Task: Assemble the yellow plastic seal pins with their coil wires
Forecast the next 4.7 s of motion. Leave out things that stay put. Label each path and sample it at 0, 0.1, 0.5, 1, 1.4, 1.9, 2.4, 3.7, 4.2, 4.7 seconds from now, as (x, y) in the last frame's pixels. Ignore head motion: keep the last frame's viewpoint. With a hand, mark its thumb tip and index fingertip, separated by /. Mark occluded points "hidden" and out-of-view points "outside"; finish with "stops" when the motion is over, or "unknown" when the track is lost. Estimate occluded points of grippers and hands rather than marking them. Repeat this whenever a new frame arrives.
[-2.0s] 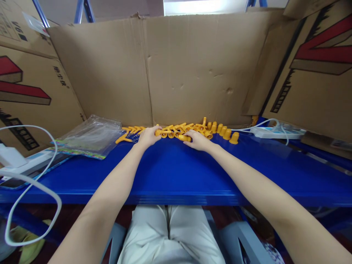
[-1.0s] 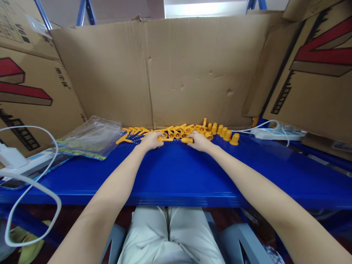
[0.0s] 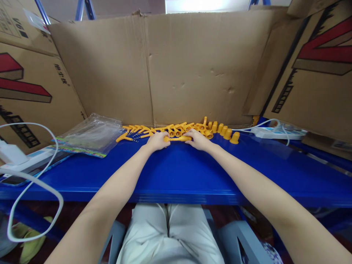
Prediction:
left hand: (168, 143)/(169, 139) (168, 143)/(169, 140) (168, 144)/(169, 142) (165, 143)/(166, 140) (166, 142)/(167, 139) (166, 143)/(167, 139) (170, 142)/(167, 138) (173, 143)/(166, 140) (173, 143)/(168, 139) (176, 143)/(170, 138)
right hand: (185, 142)/(181, 137) (185, 142)/(180, 137) (184, 143)/(179, 137) (185, 142)/(182, 134) (184, 132)/(188, 142) (185, 139)/(186, 138) (186, 131)/(187, 139) (182, 141)/(180, 137) (181, 142)/(182, 140) (181, 137)/(182, 139)

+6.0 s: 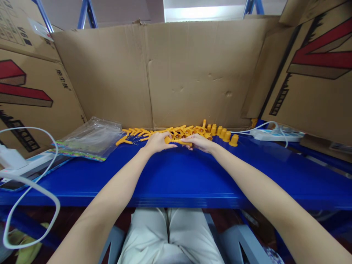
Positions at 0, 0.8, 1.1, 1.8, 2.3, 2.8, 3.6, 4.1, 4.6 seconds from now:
yellow T-shaped seal pin with coil wire: (169, 140) (179, 116) hidden hidden hidden hidden hidden hidden hidden
yellow bell-shaped seal body: (186, 144) (191, 119) hidden hidden hidden hidden hidden hidden hidden
left hand: (177, 146)/(170, 139) (174, 142)/(171, 135) (173, 142)/(171, 141) (172, 143)/(170, 145) (171, 144)/(170, 145) (168, 144)/(167, 137) (169, 143)/(169, 137) (150, 141)/(153, 134) unknown
right hand: (179, 141)/(183, 145) (187, 119)/(185, 116) (179, 131)/(176, 130) (175, 131)/(176, 133) (199, 118)/(197, 117) (214, 130)/(213, 128) (219, 136)/(216, 132) (215, 140)/(215, 137) (214, 140)/(214, 138)

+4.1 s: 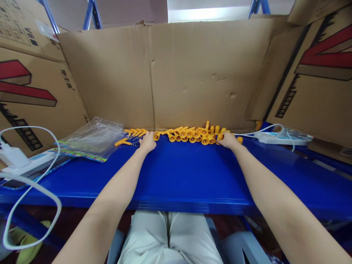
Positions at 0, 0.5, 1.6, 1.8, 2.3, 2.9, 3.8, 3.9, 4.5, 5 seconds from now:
yellow T-shaped seal pin with coil wire: hidden hidden (156, 130) (162, 134) (162, 136) (170, 139) stops
yellow bell-shaped seal body: (221, 136) (220, 138) (188, 138) (185, 140) (188, 137) (185, 140) (182, 140) (183, 140) stops
right hand: (218, 142)/(218, 139) (218, 142)/(217, 140) (187, 141)/(183, 137) (183, 143)/(180, 138) (187, 140)/(184, 135) (184, 144)/(180, 137) (183, 139)/(184, 139) (183, 143)/(184, 139) (182, 139)/(185, 143) (187, 132)/(187, 148)

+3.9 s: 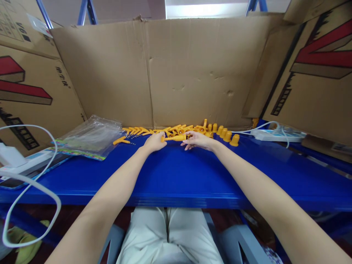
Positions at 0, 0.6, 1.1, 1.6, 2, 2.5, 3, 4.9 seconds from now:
right hand: (181, 140)/(182, 137) (181, 137)/(183, 140) (185, 129)/(185, 145) (183, 142)/(181, 136) (183, 141)/(182, 140) (183, 140)/(182, 139) (183, 139)/(182, 138) (176, 133)/(169, 129)

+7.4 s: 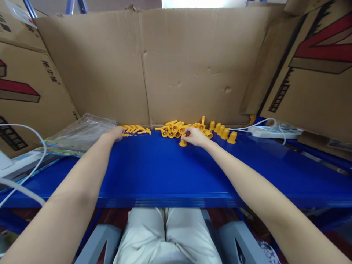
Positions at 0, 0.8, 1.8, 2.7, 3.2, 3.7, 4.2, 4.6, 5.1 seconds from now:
yellow T-shaped seal pin with coil wire: (122, 135) (144, 121) (159, 139) stops
yellow bell-shaped seal body: (184, 140) (182, 137) (181, 139) (177, 139) stops
left hand: (126, 136)/(125, 135) (145, 121)/(148, 119) (161, 140)/(160, 139) (163, 144)/(161, 141) stops
right hand: (183, 138)/(183, 136) (179, 141)/(181, 140) (182, 142)/(178, 138) (179, 143)/(180, 138) (178, 138)/(181, 138) (177, 140)/(182, 139) (178, 131)/(181, 141) (179, 128)/(183, 141) (178, 139)/(181, 139)

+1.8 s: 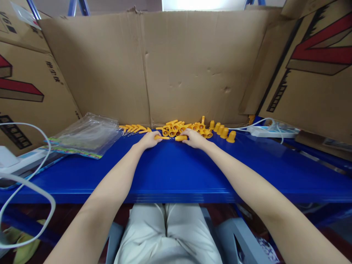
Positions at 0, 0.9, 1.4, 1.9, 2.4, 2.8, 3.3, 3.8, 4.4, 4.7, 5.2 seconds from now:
left hand: (161, 139)/(161, 138) (163, 143)/(162, 140) (163, 142)/(162, 140) (162, 142)/(162, 140) (164, 142)/(163, 139) (165, 142)/(164, 139) (164, 142)/(163, 139) (165, 142)/(162, 138) (167, 142)/(162, 139) (168, 143)/(163, 139) (171, 143)/(166, 139)
right hand: (182, 141)/(179, 137) (180, 142)/(180, 137) (178, 137)/(181, 137) (178, 139)/(183, 138) (179, 130)/(182, 140) (180, 127)/(183, 140) (178, 137)/(181, 138) (177, 134)/(184, 139) (177, 139)/(178, 135) (178, 141)/(177, 138) (179, 144)/(182, 145)

